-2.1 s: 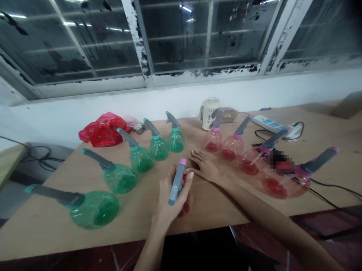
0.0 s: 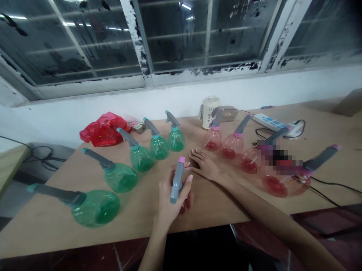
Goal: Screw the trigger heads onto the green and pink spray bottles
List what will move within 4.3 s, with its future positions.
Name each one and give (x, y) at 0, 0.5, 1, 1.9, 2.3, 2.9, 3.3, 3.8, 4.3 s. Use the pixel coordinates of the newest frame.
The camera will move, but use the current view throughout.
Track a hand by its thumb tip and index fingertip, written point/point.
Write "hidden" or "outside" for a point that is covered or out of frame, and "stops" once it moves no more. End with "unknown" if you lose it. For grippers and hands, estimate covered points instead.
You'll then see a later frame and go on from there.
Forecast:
pink spray bottle with grey trigger head: (182, 190) (182, 190) (182, 190) (195, 168) (195, 151) (194, 138) (196, 136) (193, 136) (193, 136)
pink spray bottle with grey trigger head: (213, 137) (213, 137) (213, 137) (213, 137) (213, 137) (213, 137) (213, 137) (212, 136) (209, 146)
left hand: (189, 176)/(186, 165) (188, 176)/(186, 165) (188, 176)/(186, 165) (197, 154)/(196, 146) (197, 143)/(188, 131) (199, 140)/(190, 134) (200, 133)/(191, 129) (197, 149)/(191, 138) (190, 212)/(187, 198)
right hand: (188, 169)/(189, 156) (188, 169)/(188, 156) (188, 169)/(188, 156) (193, 186)/(194, 166) (189, 164)/(195, 146) (208, 153)/(214, 144) (212, 142)/(219, 132) (208, 134)/(217, 127) (203, 143)/(214, 140)

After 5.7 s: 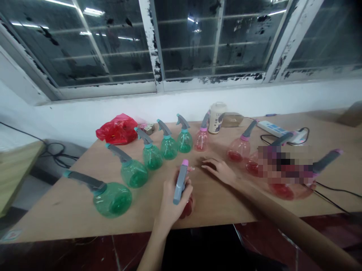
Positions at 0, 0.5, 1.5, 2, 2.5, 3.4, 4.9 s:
pink spray bottle with grey trigger head: (185, 194) (186, 192) (187, 188) (191, 184) stops
left hand: (189, 182)/(191, 171) (190, 176)/(190, 168) (193, 174)/(192, 163) (198, 171)/(195, 163) (198, 169)/(195, 170) (196, 171)/(194, 163) (194, 173)/(191, 163)
right hand: (204, 167)/(202, 165) (204, 165)/(202, 160) stops

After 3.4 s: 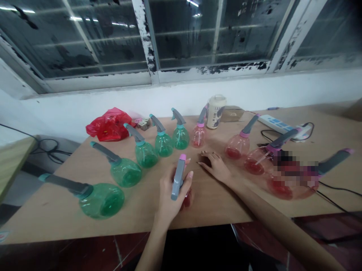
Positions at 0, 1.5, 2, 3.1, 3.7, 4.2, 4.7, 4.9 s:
pink spray bottle with grey trigger head: (183, 188) (183, 187) (183, 187) (182, 186) (183, 186) (185, 187) (185, 183) (190, 181)
left hand: (190, 173)/(187, 163) (188, 174)/(185, 163) (189, 173)/(187, 163) (189, 172)/(187, 161) (189, 172)/(187, 162) (191, 170)/(189, 169) (192, 169)/(188, 159) (198, 169)/(190, 156)
right hand: (200, 163)/(200, 157) (201, 163)/(200, 156) (201, 163)/(200, 156) (201, 163)/(200, 157) (201, 163)/(200, 156) (201, 163)/(200, 157) (194, 206)/(190, 174) (182, 205)/(185, 175)

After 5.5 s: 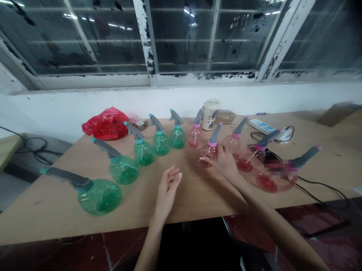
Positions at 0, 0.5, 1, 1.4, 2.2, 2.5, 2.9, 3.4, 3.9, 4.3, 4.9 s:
pink spray bottle with grey trigger head: (210, 152) (212, 142) (212, 137) stops
pink spray bottle with grey trigger head: (232, 142) (232, 142) (232, 142) (229, 143) (233, 145) (233, 146) (226, 156) (194, 177) (190, 184) (187, 181) (187, 181)
left hand: (180, 175)/(175, 167) (178, 187)/(176, 182) (180, 190)/(180, 185) (181, 190)/(180, 185) (181, 190)/(181, 186) (182, 190)/(182, 187) (182, 188)/(181, 185) (198, 179)/(186, 156) (194, 170)/(194, 162) (192, 169)/(193, 159) (192, 165)/(190, 170)
right hand: (202, 157)/(214, 145) (207, 145)/(218, 135) (207, 142)/(219, 130) (222, 143)/(230, 136) (234, 141)/(240, 138) (234, 143)/(240, 140) (225, 153)/(231, 150) (189, 182)/(194, 173) (189, 197)/(191, 178) (217, 182)/(220, 173) (212, 183)/(215, 172)

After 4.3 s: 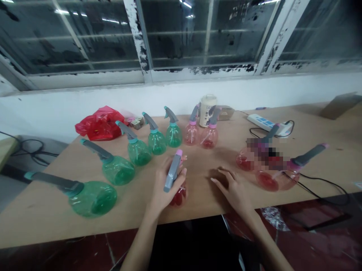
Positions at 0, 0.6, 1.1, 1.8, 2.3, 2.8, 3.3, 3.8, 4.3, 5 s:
left hand: (185, 169)/(186, 159) (185, 165)/(184, 171) (186, 169)/(184, 159) (185, 168)/(183, 159) (186, 164)/(185, 164) (182, 167)/(182, 158) stops
right hand: (214, 180)/(217, 171) (208, 181)/(212, 171) stops

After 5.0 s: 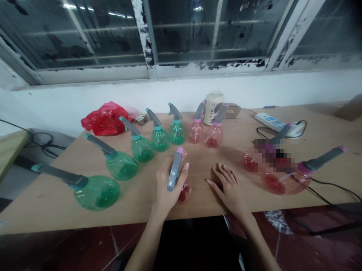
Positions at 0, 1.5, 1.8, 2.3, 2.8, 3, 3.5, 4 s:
pink spray bottle with grey trigger head: (180, 181) (181, 180) (181, 180) (185, 179) (189, 178) (212, 167) (233, 147) (234, 141)
left hand: (186, 165)/(186, 156) (188, 165)/(187, 156) (189, 165)/(187, 157) (195, 163)/(191, 156) (201, 182)/(188, 144) (190, 183)/(172, 146) (189, 194)/(181, 174) (191, 193)/(185, 177)
right hand: (210, 182)/(213, 169) (210, 183)/(213, 169) (210, 183)/(213, 170) (191, 197)/(196, 170) (182, 195)/(189, 173) (205, 175)/(214, 159) (224, 149)/(239, 141) (225, 142)/(244, 133)

